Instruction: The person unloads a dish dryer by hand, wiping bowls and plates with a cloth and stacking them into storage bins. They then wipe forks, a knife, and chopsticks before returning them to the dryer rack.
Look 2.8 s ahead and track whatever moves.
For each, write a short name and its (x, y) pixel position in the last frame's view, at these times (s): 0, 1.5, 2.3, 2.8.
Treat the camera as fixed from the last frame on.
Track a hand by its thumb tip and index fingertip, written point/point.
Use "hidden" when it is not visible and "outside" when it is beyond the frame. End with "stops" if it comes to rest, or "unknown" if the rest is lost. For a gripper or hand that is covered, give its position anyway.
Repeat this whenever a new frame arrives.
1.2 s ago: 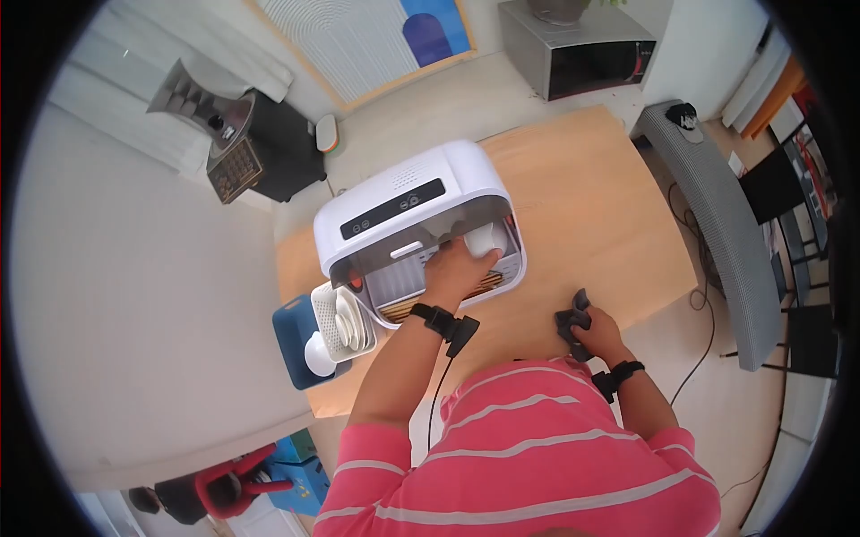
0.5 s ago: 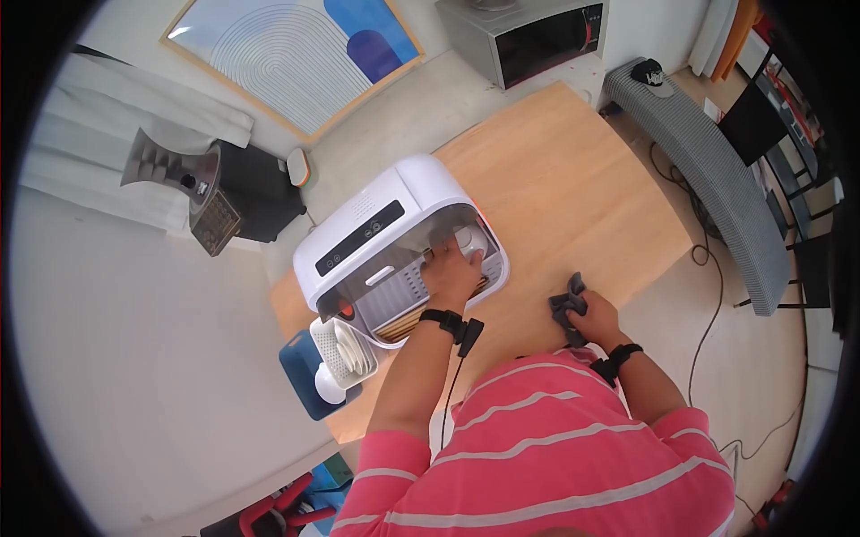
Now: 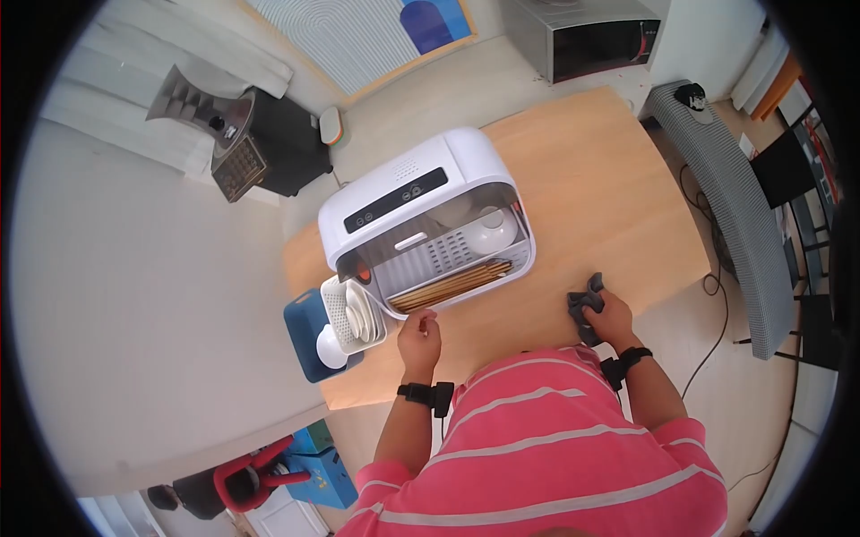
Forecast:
white bowl with handle tab: (331, 346) (304, 349) (366, 381) (364, 379)
dark gray cloth: (585, 307) (491, 336) (387, 333) (379, 350)
left hand: (431, 319)/(431, 313) (291, 356)/(288, 352) (362, 366)/(401, 329) (352, 361)/(403, 330)
right hand: (584, 310)/(595, 301) (486, 340)/(501, 308) (386, 348)/(381, 312) (380, 367)/(383, 332)

